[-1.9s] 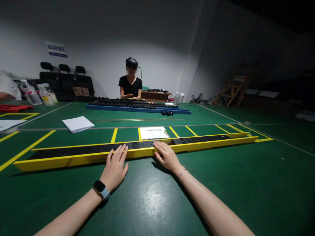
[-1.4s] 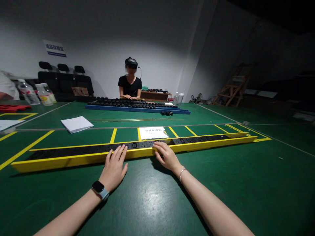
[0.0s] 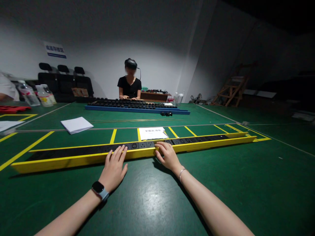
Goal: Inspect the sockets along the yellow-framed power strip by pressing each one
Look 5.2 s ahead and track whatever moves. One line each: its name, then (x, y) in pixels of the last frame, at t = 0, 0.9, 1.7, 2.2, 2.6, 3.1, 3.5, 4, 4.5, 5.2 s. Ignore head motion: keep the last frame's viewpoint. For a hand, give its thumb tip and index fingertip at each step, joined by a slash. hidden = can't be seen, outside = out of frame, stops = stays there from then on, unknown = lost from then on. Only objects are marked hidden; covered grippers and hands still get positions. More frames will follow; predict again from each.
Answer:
right hand: (157, 152)/(155, 146) (151, 158)/(146, 148) (153, 154)/(148, 148) (155, 151)/(150, 147) (155, 154)/(150, 145) (153, 155)/(148, 146) (154, 154)/(149, 146) (154, 153)/(150, 146) (155, 152)/(151, 146) (158, 149)/(155, 146)

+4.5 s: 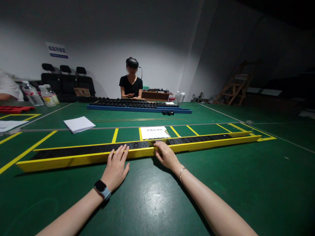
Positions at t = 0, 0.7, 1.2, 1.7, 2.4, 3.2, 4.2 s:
long yellow-framed power strip: (149, 148) (149, 148) (149, 148) (149, 148) (149, 148) (159, 146) (159, 146)
right hand: (157, 151)/(153, 146) (160, 148)/(157, 145) (161, 146)/(159, 145) (154, 153)/(149, 147) (152, 149)/(152, 150) (163, 147)/(160, 142) (157, 149)/(152, 145)

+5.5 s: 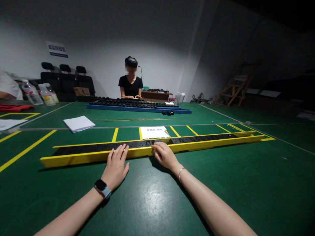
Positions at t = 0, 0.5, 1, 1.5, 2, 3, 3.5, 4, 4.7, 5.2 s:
long yellow-framed power strip: (159, 146) (159, 146) (159, 146) (159, 146) (159, 146) (159, 146) (159, 146) (159, 146) (170, 145) (173, 145)
right hand: (155, 151)/(151, 147) (157, 149)/(154, 146) (157, 151)/(153, 147) (157, 150)/(153, 146) (158, 149)/(156, 145) (160, 146)/(158, 143) (156, 150)/(153, 145) (153, 148)/(156, 150) (165, 147)/(167, 148) (161, 149)/(159, 141)

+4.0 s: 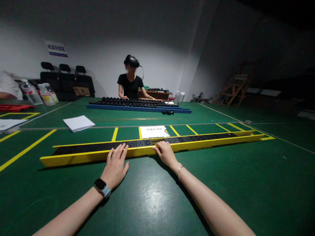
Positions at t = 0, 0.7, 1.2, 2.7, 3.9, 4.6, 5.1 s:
long yellow-framed power strip: (159, 146) (170, 145) stops
right hand: (153, 148)/(156, 149) (165, 146)/(167, 148) (161, 148)/(159, 140) (161, 148)/(159, 142) (158, 152)/(154, 145) (161, 147)/(157, 145) (160, 151)/(156, 144)

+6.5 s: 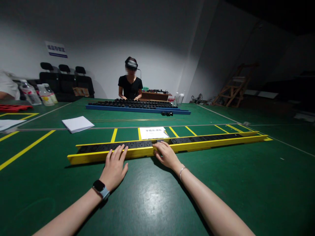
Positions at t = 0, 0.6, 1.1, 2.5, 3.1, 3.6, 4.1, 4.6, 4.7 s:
right hand: (157, 152)/(152, 146) (159, 149)/(156, 145) (159, 149)/(155, 145) (161, 147)/(157, 148) (163, 147)/(158, 147) (165, 146)/(161, 147) (153, 151)/(153, 145) (152, 148)/(156, 150) (152, 148)/(157, 150)

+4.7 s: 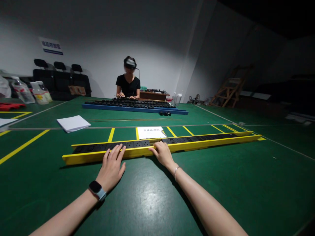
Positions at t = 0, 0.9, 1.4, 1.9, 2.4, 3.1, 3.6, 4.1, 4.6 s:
long yellow-framed power strip: (169, 144) (176, 145) stops
right hand: (150, 148)/(154, 150) (150, 156)/(148, 144) (152, 151)/(149, 144) (152, 154)/(148, 146) (154, 152)/(150, 146) (154, 151)/(150, 145) (153, 151)/(150, 145) (154, 150)/(151, 144) (155, 148)/(154, 142)

